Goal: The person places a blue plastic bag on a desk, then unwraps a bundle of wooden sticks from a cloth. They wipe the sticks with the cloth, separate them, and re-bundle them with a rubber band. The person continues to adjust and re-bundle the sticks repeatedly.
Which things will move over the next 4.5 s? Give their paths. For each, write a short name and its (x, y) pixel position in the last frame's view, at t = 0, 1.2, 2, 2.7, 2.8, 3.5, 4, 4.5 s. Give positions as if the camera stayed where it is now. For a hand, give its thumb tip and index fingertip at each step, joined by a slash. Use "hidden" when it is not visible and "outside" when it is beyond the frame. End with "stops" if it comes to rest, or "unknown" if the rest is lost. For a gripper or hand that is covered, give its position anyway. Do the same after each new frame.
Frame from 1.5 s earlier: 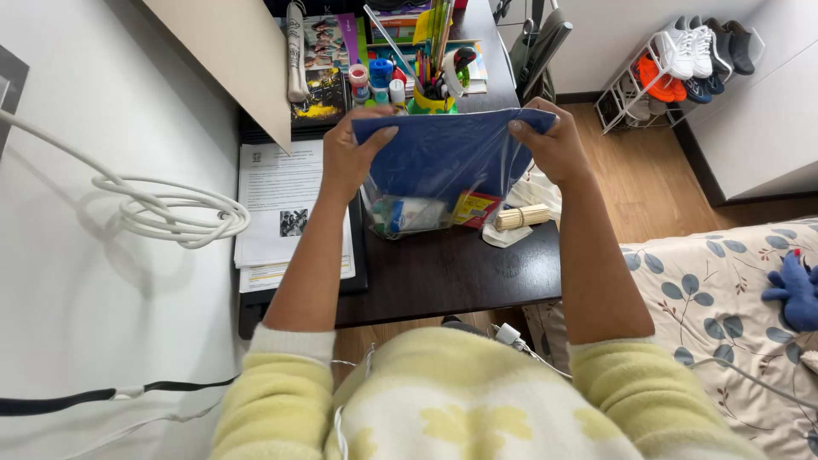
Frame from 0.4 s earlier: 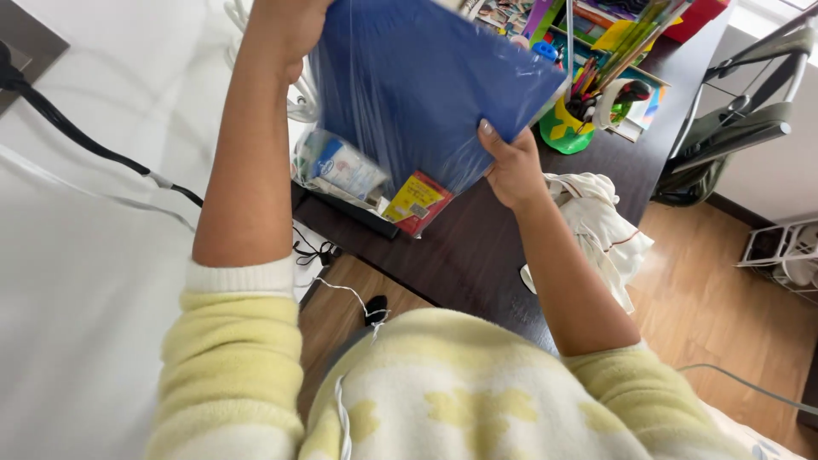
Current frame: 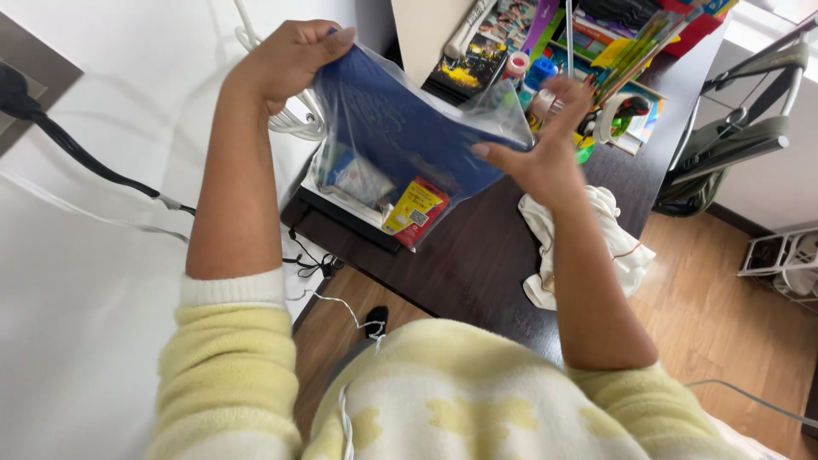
clear plastic bag with blue sheets and supplies: (403, 147) (450, 147) (384, 179) (379, 157) (380, 158) (384, 159) (376, 157) (376, 157)
white hole punch: hidden hidden (478, 120) (478, 120) (478, 120) (474, 122) (467, 121) (429, 96)
left hand: (353, 32)/(337, 66) (358, 199)/(382, 201) (318, 207)/(339, 209) (347, 192)/(298, 208) (350, 197)/(294, 205) (399, 143)/(386, 112) (442, 172)/(437, 140) (439, 181)/(434, 147)
right hand: (475, 144)/(553, 74) (447, 55)/(441, 48) (404, 117)/(422, 117) (431, 134)/(421, 116) (405, 144)/(415, 120) (475, 161)/(486, 119) (473, 161)/(490, 128) (443, 131)/(449, 92)

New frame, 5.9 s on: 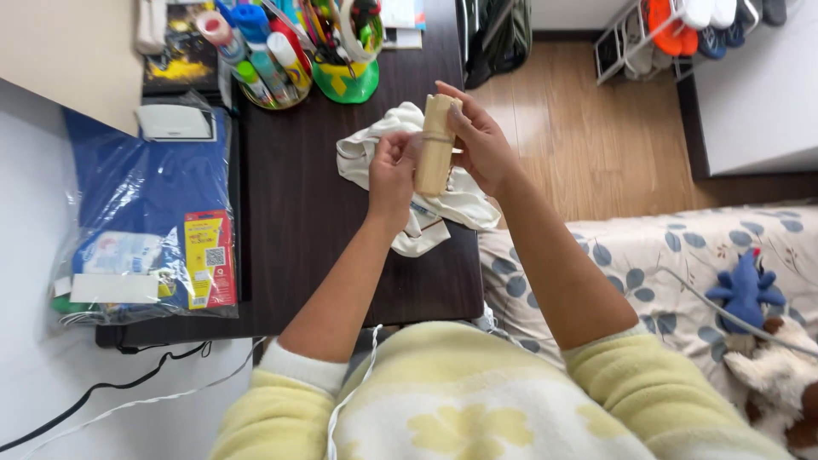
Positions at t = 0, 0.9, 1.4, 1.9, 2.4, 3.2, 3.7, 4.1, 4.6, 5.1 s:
bundle of wooden sticks: (436, 144) (456, 129) (463, 115) (435, 162) (394, 164) (340, 153) (301, 168) (289, 185) (312, 176) (292, 176)
rubber band: (437, 138) (461, 131) (463, 115) (427, 156) (378, 147) (319, 162) (291, 169) (268, 189) (274, 183) (279, 168)
left hand: (414, 136)/(411, 134) (438, 134)/(419, 139) (436, 156)/(416, 130) (350, 83)/(363, 94) (338, 104)/(346, 113) (354, 164)/(338, 146) (298, 181)/(284, 154) (288, 201)/(255, 197) (276, 193)/(264, 200) (288, 173)/(284, 169)
right hand: (450, 110)/(446, 86) (435, 166)/(444, 73) (460, 149)/(459, 87) (439, 193)/(420, 141) (424, 175)/(399, 149) (379, 159)/(363, 149) (350, 173)/(337, 157) (334, 188)/(312, 175) (355, 175)/(326, 161) (303, 208)/(298, 177)

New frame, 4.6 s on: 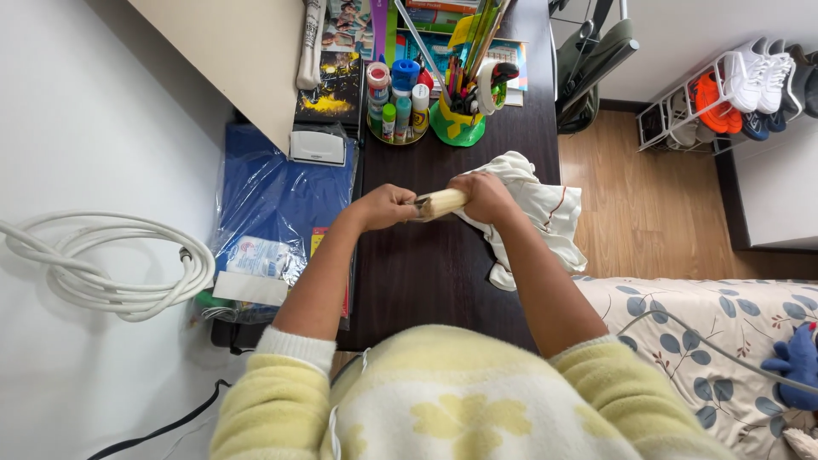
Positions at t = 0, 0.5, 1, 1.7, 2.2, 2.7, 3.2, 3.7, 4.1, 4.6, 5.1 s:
bundle of wooden sticks: (442, 202) (423, 201) (437, 188) (438, 188) (483, 208) (471, 141) (432, 161) (454, 226) (446, 224) stops
white cloth with colorful patches: (530, 215) (530, 215) (530, 215) (502, 202) (517, 166) (507, 194) (528, 185) (499, 193) stops
rubber band: (421, 204) (403, 193) (401, 190) stops
left hand: (415, 214)/(404, 218) (409, 198)/(404, 194) (417, 186)/(394, 166) (457, 205)/(453, 182) (497, 222)/(506, 189) (510, 129)/(505, 124) (466, 162)/(445, 142) (466, 237)/(456, 215) (460, 229)/(448, 212) (460, 236)/(451, 224) (455, 235)/(448, 229)
right hand: (471, 205)/(446, 191) (421, 231)/(419, 202) (418, 210)/(432, 191) (503, 208)/(517, 176) (535, 136)/(538, 139) (508, 167)/(509, 153) (543, 164)/(557, 142) (437, 226)/(445, 200) (446, 228)/(470, 198) (442, 227)/(442, 205) (471, 231)/(472, 199)

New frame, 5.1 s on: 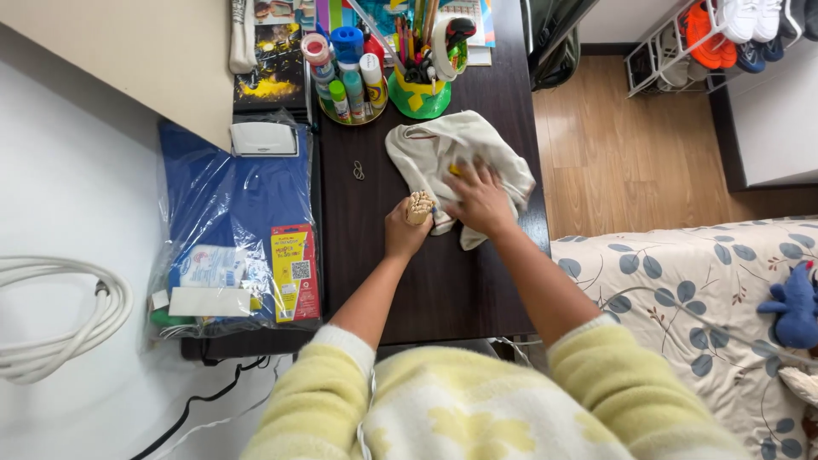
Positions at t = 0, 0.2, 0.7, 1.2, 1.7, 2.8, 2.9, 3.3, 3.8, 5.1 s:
bundle of wooden sticks: (418, 208) (407, 195) (461, 191) (468, 179) (461, 121) (491, 107) (509, 112) (485, 110) (462, 124) (444, 181)
white cloth with colorful patches: (463, 169) (493, 192) (479, 203) (486, 180) (528, 146) (569, 214) (558, 214) (525, 208) (514, 209) (479, 219)
left hand: (429, 215)/(420, 210) (426, 209)/(421, 204) (470, 209)/(472, 187) (478, 207)/(478, 185) (494, 120)/(494, 111) (514, 78)/(497, 75) (539, 91)/(526, 89) (532, 97)/(511, 94) (491, 109)/(480, 107) (453, 195)/(435, 160)
right hand: (444, 210)/(441, 176) (498, 197)/(498, 175) (483, 130)/(479, 140) (502, 111)/(505, 128) (503, 174)/(512, 158) (588, 165)/(584, 152) (552, 163)/(550, 142) (522, 157)/(529, 126) (531, 174)/(532, 148) (460, 220)/(441, 164)

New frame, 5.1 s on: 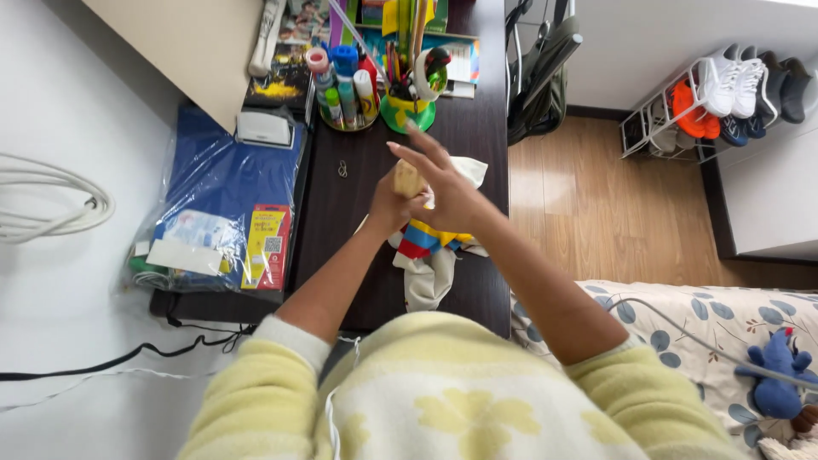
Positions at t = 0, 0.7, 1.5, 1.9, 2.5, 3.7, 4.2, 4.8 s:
bundle of wooden sticks: (408, 181) (372, 239) (298, 220) (336, 234) (356, 234) (320, 198) (299, 181) (324, 187)
white cloth with colorful patches: (437, 236) (437, 236) (437, 236) (437, 236) (437, 236) (437, 236) (364, 253) (470, 206)
single wooden stick: (357, 232) (357, 232) (367, 212) (366, 217) (375, 222) hidden hidden hidden
left hand: (415, 195)/(402, 161) (385, 231)/(377, 225) (314, 209)/(303, 204) (355, 231)/(351, 223) (370, 237)/(373, 233) (341, 188)/(332, 189) (315, 169)/(312, 169) (345, 181)/(338, 171)
right hand: (409, 208)/(390, 148) (360, 240)/(349, 210) (368, 236)/(361, 226) (374, 224)/(371, 215) (375, 236)/(393, 223) (361, 196)/(368, 190) (332, 266)/(323, 234) (455, 176)/(461, 153)

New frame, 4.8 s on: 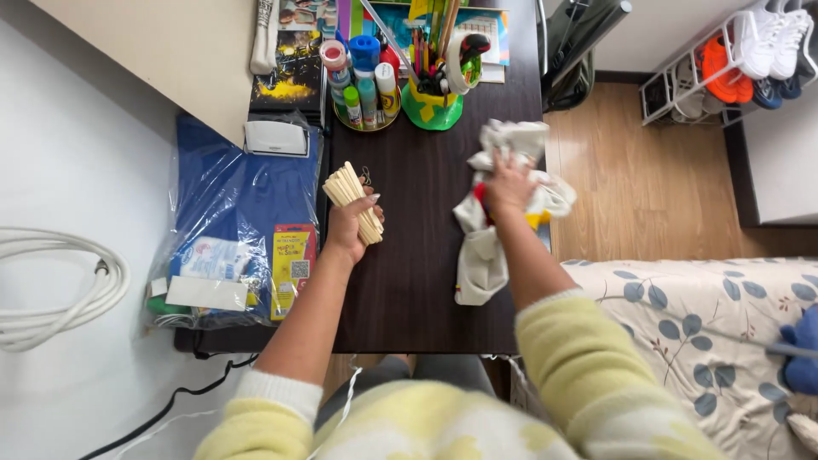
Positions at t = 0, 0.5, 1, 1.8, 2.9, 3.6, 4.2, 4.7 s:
bundle of wooden sticks: (354, 204) (368, 229) (477, 303) (527, 256) (355, 107) (391, 158) (417, 196) (399, 164)
white cloth with colorful patches: (507, 207) (413, 332) (599, 360) (624, 341) (354, 275) (376, 219) (459, 209) (403, 289)
left hand: (378, 197)/(367, 184) (392, 223)/(374, 203) (505, 320)/(492, 283) (527, 291)/(537, 259) (411, 122)/(407, 101) (437, 173)/(439, 129) (438, 220)/(450, 159) (434, 195)/(434, 100)
right hand: (487, 173)/(493, 147) (368, 345)/(360, 328) (585, 285)/(601, 253) (625, 216)/(664, 194) (384, 202)/(404, 119) (399, 143)/(410, 141) (543, 94)/(541, 114) (394, 243)/(422, 173)

